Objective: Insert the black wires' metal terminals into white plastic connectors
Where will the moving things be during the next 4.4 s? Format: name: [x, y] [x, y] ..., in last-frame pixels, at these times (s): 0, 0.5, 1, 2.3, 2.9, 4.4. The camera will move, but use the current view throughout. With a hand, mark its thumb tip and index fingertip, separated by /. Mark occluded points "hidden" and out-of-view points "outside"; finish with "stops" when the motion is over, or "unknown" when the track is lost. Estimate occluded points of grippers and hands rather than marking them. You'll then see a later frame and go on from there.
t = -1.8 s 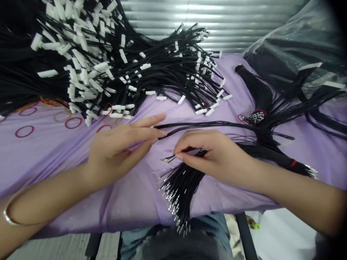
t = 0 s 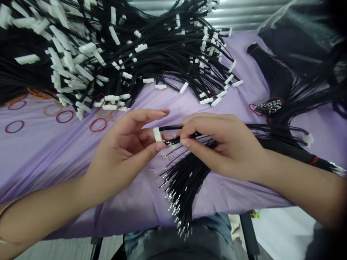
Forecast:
white connector with black wire harness: [158, 135] [159, 138] [162, 145] [164, 144] [166, 146] [163, 138]
black wire with metal terminal: [181, 139] [188, 133] [180, 148] [182, 148] [182, 147] [171, 141]
left hand: [166, 144]/[166, 119] [171, 138]/[173, 150] [170, 145]/[169, 165] [173, 146]/[178, 165] [177, 150]/[180, 166] [177, 140]/[174, 158]
right hand: [187, 141]/[184, 147] [195, 134]/[186, 138] [183, 149]/[186, 158] [185, 151]/[196, 159] [185, 149]/[192, 163] [175, 142]/[176, 153]

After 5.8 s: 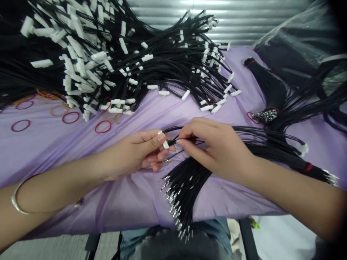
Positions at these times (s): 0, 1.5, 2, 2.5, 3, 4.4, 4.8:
left hand: [170, 135]/[169, 149] [174, 138]/[169, 155] [174, 140]/[169, 159] [174, 141]/[169, 158] [176, 144]/[169, 163] [169, 129]/[164, 149] [168, 131]/[169, 150]
right hand: [180, 142]/[180, 143] [184, 143]/[180, 146] [185, 143]/[183, 145] [185, 144]/[182, 147] [181, 143]/[180, 147] [189, 147]/[185, 151] [190, 149]/[188, 154]

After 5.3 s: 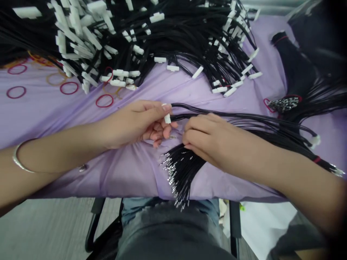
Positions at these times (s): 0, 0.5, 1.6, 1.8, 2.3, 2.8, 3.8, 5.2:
white connector with black wire harness: [166, 113] [167, 118] [171, 125] [171, 126] [171, 124] [170, 125] [170, 126] [174, 124]
black wire with metal terminal: [183, 138] [184, 146] [192, 120] [192, 125] [191, 124] [191, 124] [186, 125] [184, 122]
left hand: [175, 109]/[176, 128] [178, 110]/[172, 129] [180, 127]/[173, 146] [182, 128]/[171, 146] [183, 126]/[166, 142] [183, 127]/[167, 144] [180, 128]/[168, 147] [183, 127]/[173, 145]
right hand: [188, 143]/[187, 146] [188, 143]/[185, 148] [198, 122]/[197, 129] [198, 128]/[198, 134] [196, 124]/[198, 133] [196, 125]/[197, 133] [194, 122]/[192, 134] [187, 121]/[187, 129]

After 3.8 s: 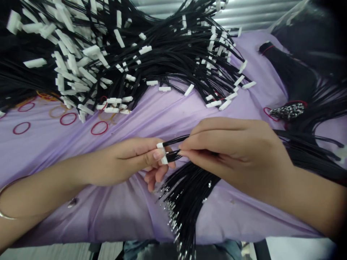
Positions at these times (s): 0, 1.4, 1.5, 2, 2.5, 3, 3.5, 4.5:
white connector with black wire harness: [162, 153] [166, 150] [166, 150] [166, 149] [165, 151] [159, 143] stops
black wire with metal terminal: [179, 151] [178, 147] [178, 146] [179, 144] [172, 149] hidden hidden hidden
black wire with metal terminal: hidden hidden hidden hidden hidden [189, 160] [182, 165] [181, 164]
left hand: [172, 156]/[162, 177] [176, 154]/[167, 175] [177, 154]/[169, 173] [175, 150]/[168, 172] [177, 155]/[168, 171] [171, 141]/[167, 160] [169, 141]/[166, 160] [175, 149]/[162, 164]
right hand: [187, 148]/[187, 159] [181, 145]/[182, 154] [182, 144]/[182, 152] [183, 142]/[184, 150] [178, 147]/[176, 155] [209, 160]/[203, 171] [186, 164]/[186, 164] [186, 162]/[181, 168]

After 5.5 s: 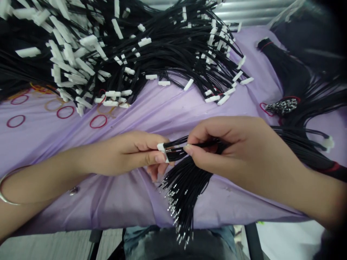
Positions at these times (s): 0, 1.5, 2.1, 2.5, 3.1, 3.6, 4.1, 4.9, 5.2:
white connector with black wire harness: [163, 152] [164, 154] [164, 157] [164, 158] [163, 141] [166, 149] [167, 148] [167, 151] [166, 143]
black wire with metal terminal: [184, 148] [178, 152] [175, 153] [173, 153] [185, 132] [179, 149] [178, 145] [172, 150] hidden
left hand: [171, 160]/[166, 174] [174, 163]/[165, 180] [177, 167]/[164, 179] [179, 169]/[165, 180] [177, 147]/[166, 161] [175, 158]/[169, 168] [174, 156]/[167, 167] [178, 159]/[168, 169] [179, 149]/[167, 161]
right hand: [188, 149]/[191, 159] [182, 152]/[183, 161] [180, 155]/[179, 163] [177, 156]/[176, 164] [193, 131]/[178, 137] [181, 147]/[203, 140] [181, 144]/[202, 142] [175, 145]/[203, 153] [180, 140]/[196, 144]

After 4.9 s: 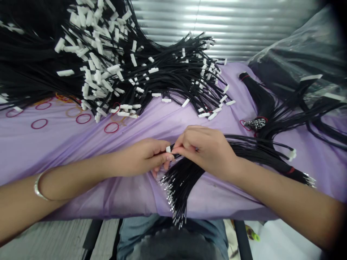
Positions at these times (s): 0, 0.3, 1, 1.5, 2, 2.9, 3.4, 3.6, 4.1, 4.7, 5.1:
white connector with black wire harness: [169, 152] [169, 146] [171, 149] [179, 125] [179, 126] [163, 145] [164, 149] stops
black wire with metal terminal: hidden hidden hidden [179, 166] [175, 157] [186, 148] [182, 150] [182, 154] [178, 153] [179, 154] [177, 151]
left hand: [178, 158]/[169, 167] [179, 150]/[169, 160] [168, 151]/[179, 142] [187, 130]/[176, 128] [193, 115]/[166, 141] [167, 122]/[159, 161] [171, 126]/[160, 162] [167, 125]/[159, 161] [171, 126]/[160, 161] [173, 128]/[161, 163] [172, 130]/[162, 163]
right hand: [176, 147]/[196, 153] [180, 144]/[191, 147] [182, 172]/[183, 173] [182, 161]/[181, 167] [182, 160]/[178, 166] [186, 151]/[196, 161] [184, 152]/[194, 162] [186, 157]/[192, 164] [182, 154]/[187, 162] [183, 154]/[186, 159] [183, 150]/[179, 155]

